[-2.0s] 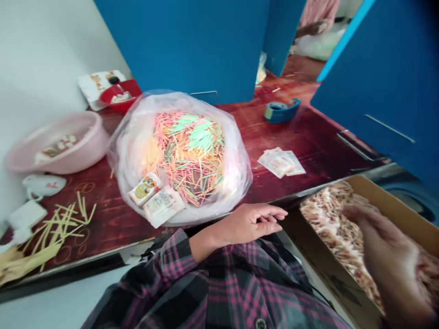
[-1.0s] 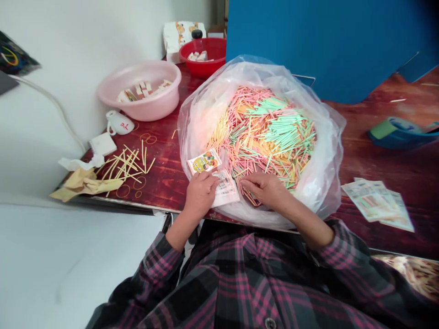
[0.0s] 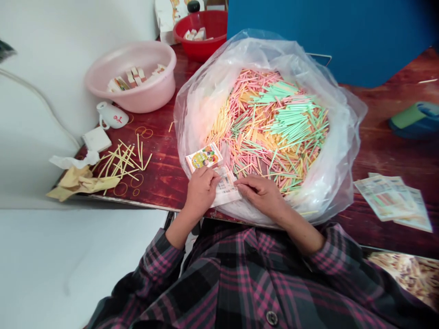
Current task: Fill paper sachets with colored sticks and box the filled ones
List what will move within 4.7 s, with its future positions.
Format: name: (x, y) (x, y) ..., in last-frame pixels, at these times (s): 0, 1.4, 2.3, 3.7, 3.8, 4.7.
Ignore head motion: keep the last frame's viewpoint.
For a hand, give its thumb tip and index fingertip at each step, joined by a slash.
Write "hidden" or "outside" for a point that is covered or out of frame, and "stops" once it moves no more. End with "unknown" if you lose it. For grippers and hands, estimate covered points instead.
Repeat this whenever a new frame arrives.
printed paper sachet: (227, 186) (265, 185) (273, 202) (261, 171) (261, 171) (272, 174)
bunch of colored sticks: hidden hidden hidden (283, 156) (283, 156) (323, 144)
left hand: (217, 175)/(217, 181) (258, 178)/(256, 183) (272, 193)/(269, 197) (254, 164)/(248, 165) (252, 163)/(246, 164) (266, 165)/(258, 167)
right hand: (239, 185)/(233, 188) (270, 174)/(270, 189) (283, 176)/(280, 178) (275, 158)/(271, 166) (274, 156)/(270, 165) (327, 136)/(303, 123)

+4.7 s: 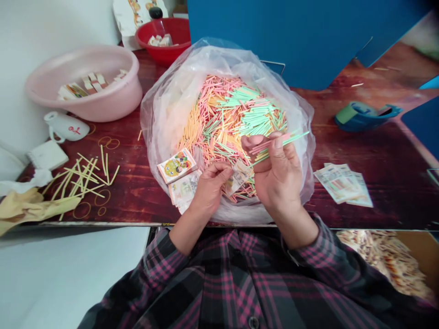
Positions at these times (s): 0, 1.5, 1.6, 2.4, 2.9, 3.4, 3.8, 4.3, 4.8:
printed paper sachet: (238, 177) (249, 166) (255, 166) (344, 189) stops
printed paper sachet: (185, 191) (185, 191) (185, 191) (185, 191) (203, 192) (231, 184) (239, 190) (232, 188) (253, 211)
bunch of colored sticks: (276, 146) (245, 174) (246, 173) (341, 192) hidden hidden hidden hidden hidden
left hand: (234, 169)/(229, 171) (244, 173)/(236, 158) (244, 172)/(238, 159) (201, 185)/(200, 183) (204, 182)/(204, 183) (229, 185)/(230, 174) (236, 185)/(235, 184) (224, 181)/(224, 186) (250, 204)/(248, 211)
right hand: (277, 139)/(258, 128) (249, 161)/(251, 145) (247, 162)/(245, 156) (352, 175)/(352, 165) (225, 179)/(224, 190) (236, 182)/(233, 188) (237, 181)/(245, 199) (277, 171)/(258, 169) (274, 172)/(262, 170)

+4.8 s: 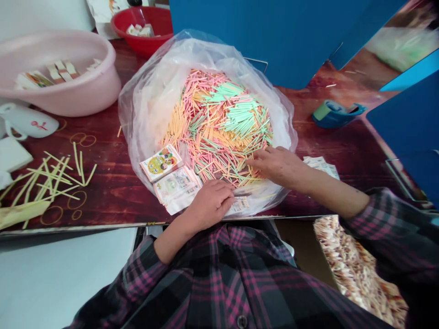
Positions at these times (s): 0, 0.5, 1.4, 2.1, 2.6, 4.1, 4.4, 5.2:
printed paper sachet: (237, 203) (237, 203) (222, 174) (220, 171) (217, 166) (220, 171) (224, 162) hidden
bunch of colored sticks: hidden (251, 166) (239, 161) (249, 144) (243, 149) (225, 173) (225, 172) hidden
left hand: (236, 198)/(234, 205) (236, 198)/(233, 204) (221, 173)/(218, 174) (221, 169)/(215, 169) (217, 165)/(211, 167) (223, 163)/(219, 167) (220, 160)/(216, 162) (181, 182)/(181, 179)
right hand: (259, 166)/(248, 165) (253, 165)/(246, 168) (231, 163)/(232, 166) (248, 139)/(244, 139) (237, 153)/(233, 154) (236, 157)/(223, 144) (231, 160)/(228, 156) unknown

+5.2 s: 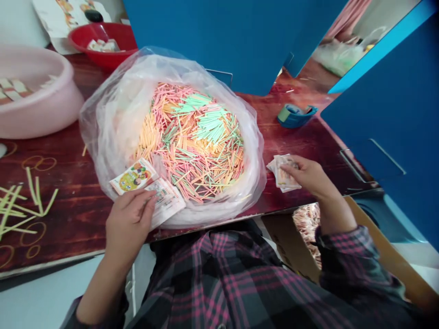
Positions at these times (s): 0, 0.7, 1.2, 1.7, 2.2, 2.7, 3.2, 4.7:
printed paper sachet: (165, 199) (166, 202) (189, 188) (198, 196) (221, 210) (222, 211) (221, 211) (221, 216)
left hand: (156, 198)/(158, 193) (158, 194)/(158, 199) (189, 191)/(180, 176) (198, 194)/(199, 197) (219, 208)/(221, 208) (220, 208)/(218, 211) (219, 207)/(217, 210) (218, 213)/(216, 217)

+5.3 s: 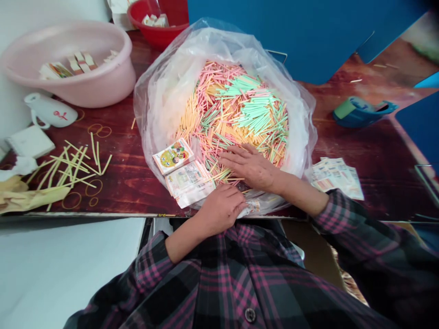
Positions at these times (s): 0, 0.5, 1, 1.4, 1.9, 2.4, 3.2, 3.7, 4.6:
printed paper sachet: (250, 207) (249, 207) (250, 186) (252, 178) (221, 160) (232, 164) (228, 154) (242, 163) (249, 177)
bunch of colored sticks: hidden (224, 174) (244, 158) (240, 160) (242, 155) (252, 144) (242, 162) (273, 144) (263, 150)
long yellow stick: hidden hidden hidden hidden hidden hidden (243, 163) (298, 131) (282, 140)
left hand: (249, 204)/(244, 208) (248, 203)/(244, 208) (246, 183)/(244, 184) (250, 172)/(246, 180) (216, 153)/(225, 156) (227, 149)/(236, 150) (229, 151)/(222, 152) (238, 159)/(233, 157) (248, 171)/(251, 175)
right hand: (233, 171)/(218, 163) (236, 170)/(232, 170) (240, 167)/(243, 170) (237, 175)/(238, 174) (231, 158)/(237, 164) (248, 134)/(243, 138) (233, 161)/(230, 163) (292, 118)/(281, 126) (274, 130)/(260, 137)

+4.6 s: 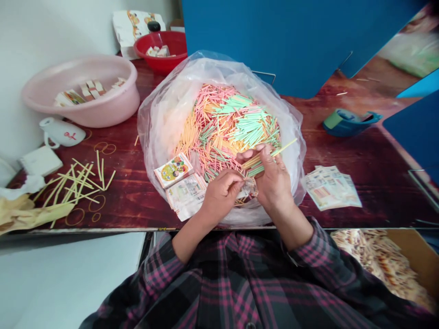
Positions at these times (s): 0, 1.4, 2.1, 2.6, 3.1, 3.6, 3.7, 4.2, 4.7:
printed paper sachet: (246, 189) (245, 180) (241, 183) (241, 182) (242, 182) (231, 173) (234, 176) (229, 178) hidden
bunch of colored sticks: (257, 164) (272, 163) (260, 167) (249, 171) (242, 182) (230, 179) (233, 182) hidden hidden
long yellow stick: (273, 154) (305, 157) (283, 163) (264, 159) (260, 158) (256, 158) (257, 161) (285, 145) (73, 180)
left hand: (244, 183)/(247, 187) (242, 175)/(239, 177) (242, 173)/(239, 177) (240, 174)/(240, 177) (243, 172)/(239, 176) (229, 165)/(223, 167) (233, 167)/(226, 168) (231, 173)/(225, 172) (235, 180)/(234, 177)
right hand: (265, 146)/(253, 152) (300, 139)/(271, 157) (279, 150)/(255, 162) (247, 153)/(232, 161) (248, 154)/(232, 153) (254, 161)/(255, 151) (251, 161)/(247, 155) (270, 143)/(265, 143) (101, 147)/(103, 140)

